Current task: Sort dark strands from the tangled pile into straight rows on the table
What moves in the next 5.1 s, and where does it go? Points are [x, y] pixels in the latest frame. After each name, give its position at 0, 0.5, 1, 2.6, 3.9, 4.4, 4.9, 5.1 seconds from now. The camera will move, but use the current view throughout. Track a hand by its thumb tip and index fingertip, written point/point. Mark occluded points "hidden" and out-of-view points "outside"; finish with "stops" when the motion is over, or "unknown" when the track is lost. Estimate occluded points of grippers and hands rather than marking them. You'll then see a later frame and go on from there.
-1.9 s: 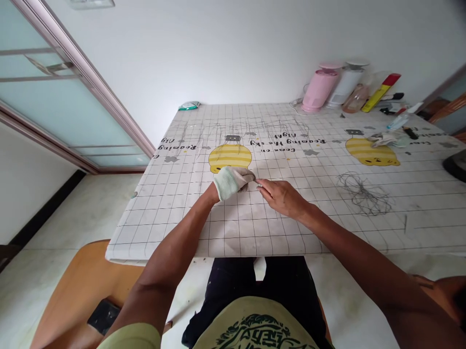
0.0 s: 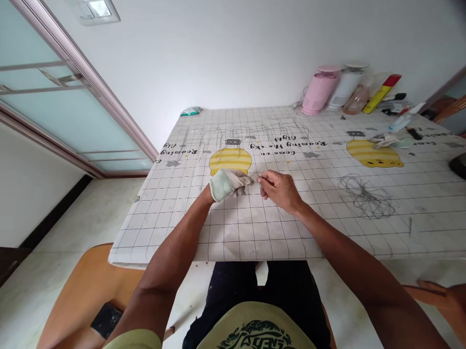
thin dark strand: [256, 180] [252, 172] [259, 176] [263, 136] [287, 133] hidden hidden hidden
left hand: [255, 181]/[249, 186] [235, 155]/[241, 165] [243, 183]/[252, 178] [250, 176]/[251, 172] [245, 174]/[247, 171] [248, 175]/[248, 174] unknown
right hand: [255, 178]/[259, 186] [263, 173]/[267, 182] [266, 178]/[267, 185] [262, 138]/[262, 138] [283, 138]/[286, 141] [435, 191]/[436, 194] [395, 203]/[401, 209] [385, 198]/[388, 199]

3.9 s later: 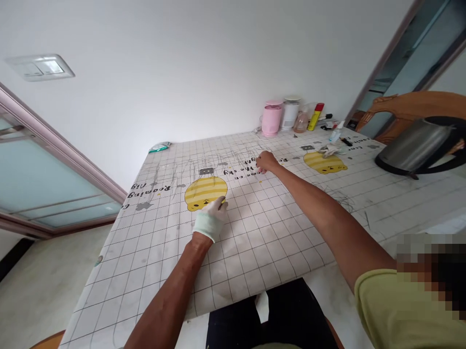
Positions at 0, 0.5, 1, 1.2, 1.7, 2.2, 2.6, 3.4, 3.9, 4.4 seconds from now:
thin dark strand: hidden hidden hidden hidden [331, 194] [344, 176] [317, 170] [236, 194] [237, 189] [235, 202]
right hand: [253, 161]/[256, 164] [374, 187]/[376, 190] [353, 202]/[359, 206] [345, 200]/[348, 200] [337, 194]/[335, 193] [348, 170]/[346, 172] [320, 167]/[317, 169] [241, 193]/[237, 194] [245, 192]/[246, 194] [239, 206]/[240, 208]

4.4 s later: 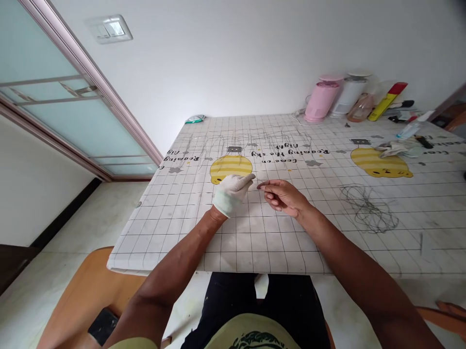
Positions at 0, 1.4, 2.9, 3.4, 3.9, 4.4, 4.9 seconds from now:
thin dark strand: [257, 183] [255, 180] [247, 194] [247, 190] [247, 193] [251, 178] [293, 148]
left hand: [250, 181]/[255, 177] [248, 178]/[249, 178] [244, 182]/[241, 190] [239, 174]/[238, 184] [239, 175]/[235, 185] [230, 163]/[235, 176] [242, 178]/[244, 185]
right hand: [260, 187]/[261, 189] [264, 179]/[260, 184] [257, 198]/[252, 204] [258, 198]/[252, 199] [260, 203]/[256, 206] [270, 182]/[269, 187] [291, 149]/[296, 150]

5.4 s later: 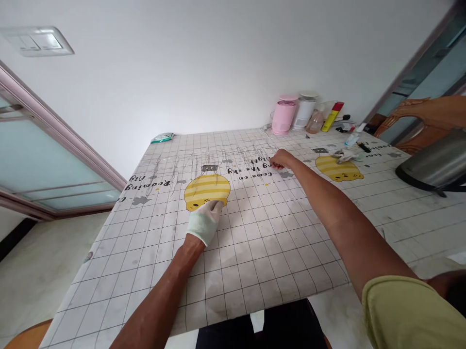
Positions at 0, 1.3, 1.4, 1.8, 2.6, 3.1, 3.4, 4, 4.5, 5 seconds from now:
thin dark strand: hidden [347, 194] [350, 192] [364, 185] [262, 203] [239, 201] [228, 205] [228, 200] [231, 204] [231, 206]
left hand: [220, 204]/[223, 213] [222, 206]/[222, 214] [222, 206]/[223, 214] [224, 206]/[224, 214] [241, 210]/[242, 205] [224, 200]/[229, 201] [217, 196]/[223, 197] [216, 196]/[208, 181] [225, 206]/[230, 210] [224, 211]/[228, 216]
right hand: [265, 164]/[269, 163] [347, 199]/[347, 199] unknown

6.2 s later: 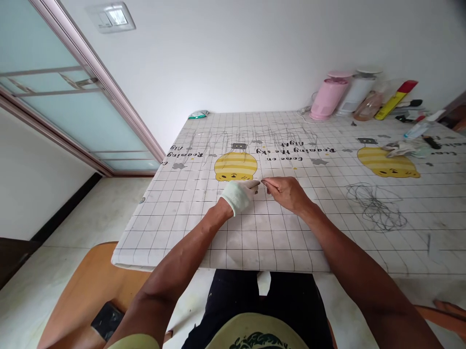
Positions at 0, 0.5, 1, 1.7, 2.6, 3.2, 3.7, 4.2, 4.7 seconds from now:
thin dark strand: [261, 181] [259, 170] [260, 178] [253, 183] [251, 182] [253, 177] [254, 165] [314, 148] [305, 142]
left hand: [255, 191]/[258, 195] [244, 166]/[251, 167] [259, 181]/[261, 182] [248, 173]/[255, 171] [244, 175]/[249, 177] [241, 169]/[246, 169] [225, 159]/[233, 162] [247, 174]/[251, 177] [246, 175]/[247, 175]

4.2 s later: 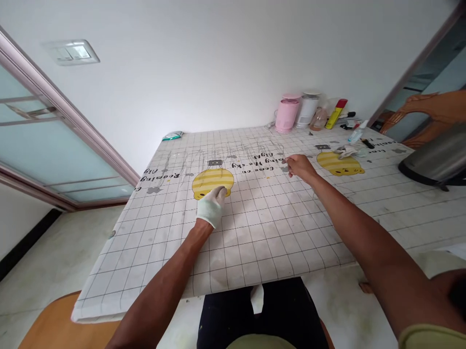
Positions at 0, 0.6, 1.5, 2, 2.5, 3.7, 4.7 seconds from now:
thin dark strand: hidden hidden hidden [350, 185] [344, 178] [367, 201] [251, 183]
right hand: [282, 160]/[282, 164] [271, 156]/[273, 157] [354, 192]/[357, 192] [360, 182]/[355, 183] [360, 175]/[354, 178] [372, 205]/[375, 205] [260, 176]/[257, 186]

